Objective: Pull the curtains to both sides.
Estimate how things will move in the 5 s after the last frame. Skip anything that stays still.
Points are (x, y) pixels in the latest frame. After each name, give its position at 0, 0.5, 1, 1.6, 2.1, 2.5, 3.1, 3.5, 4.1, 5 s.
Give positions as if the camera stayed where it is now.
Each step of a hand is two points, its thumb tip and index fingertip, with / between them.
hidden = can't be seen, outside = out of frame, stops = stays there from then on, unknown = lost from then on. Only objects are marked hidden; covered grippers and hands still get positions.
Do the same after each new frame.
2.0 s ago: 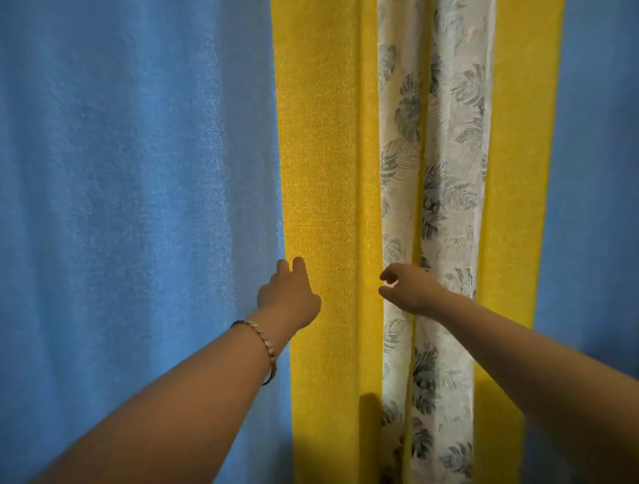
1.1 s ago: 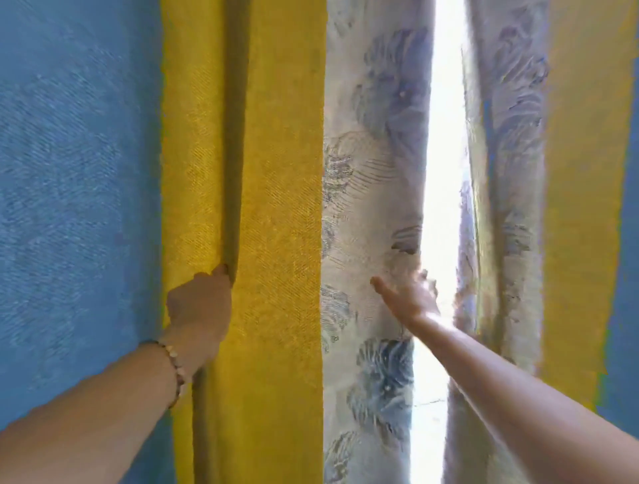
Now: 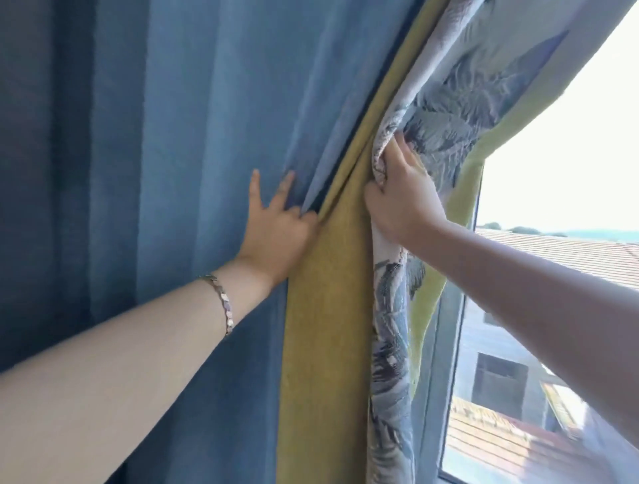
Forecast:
blue, yellow and leaf-print curtain: (280, 239) (171, 198) (127, 174) (117, 197) (155, 229) (169, 242) (163, 242) (166, 224) (113, 200) (79, 165)
left hand: (286, 252)/(288, 248) (135, 218)/(149, 212) (98, 188)/(108, 183) (71, 230)/(80, 232) (109, 257)/(97, 271) (108, 262)/(114, 268) (143, 220)/(135, 209) (165, 197)/(152, 185) (93, 162)/(78, 168) (54, 161)/(47, 158)
right hand: (379, 183)/(384, 128) (184, 184)/(187, 151) (139, 179)/(131, 152) (121, 227)/(112, 200) (168, 259)/(167, 224) (181, 251)/(182, 250) (162, 247)/(185, 223) (175, 232)/(190, 209) (90, 212)/(121, 183) (56, 197)/(81, 173)

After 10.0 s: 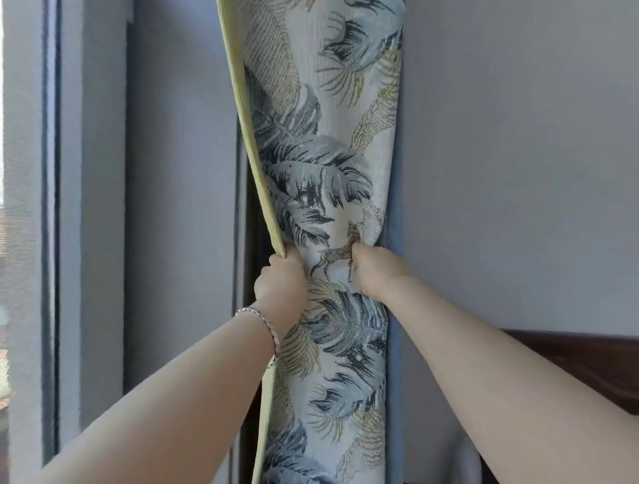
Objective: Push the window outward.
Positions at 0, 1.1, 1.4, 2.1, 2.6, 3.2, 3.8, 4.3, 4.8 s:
blue, yellow and leaf-print curtain: (324, 239) (332, 225) (338, 232) (346, 240) (324, 192) (336, 186) (324, 195) (324, 212) (332, 215)
left hand: (286, 274)/(284, 245) (315, 244)/(314, 240) (320, 262)/(319, 256) (317, 265)/(311, 243) (334, 181)/(323, 148) (364, 186)/(340, 166) (337, 177)/(328, 169) unknown
right hand: (368, 267)/(361, 263) (350, 243)/(344, 242) (355, 260)/(351, 260) (357, 278)/(357, 273) (337, 206)/(338, 214) (352, 203)/(358, 219) (341, 202)/(337, 202) (337, 207)/(334, 212) (339, 244)/(350, 252)

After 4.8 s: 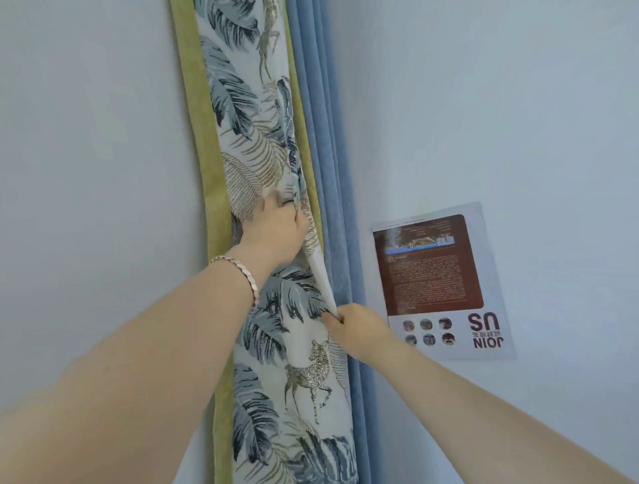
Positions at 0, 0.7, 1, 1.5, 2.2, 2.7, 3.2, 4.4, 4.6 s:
blue, yellow and leaf-print curtain: (285, 250) (65, 406) outside stops
left hand: (290, 213)/(285, 220) outside unknown
right hand: (323, 312)/(342, 334) outside unknown

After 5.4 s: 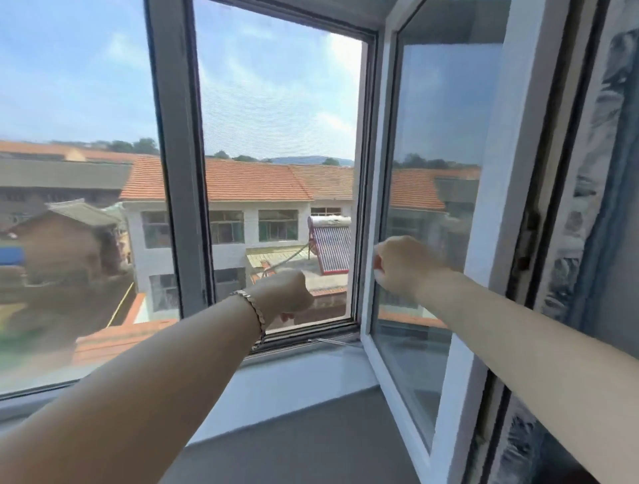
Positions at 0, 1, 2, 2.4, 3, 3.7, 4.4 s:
right hand: (383, 265)/(381, 271) outside outside outside outside unknown

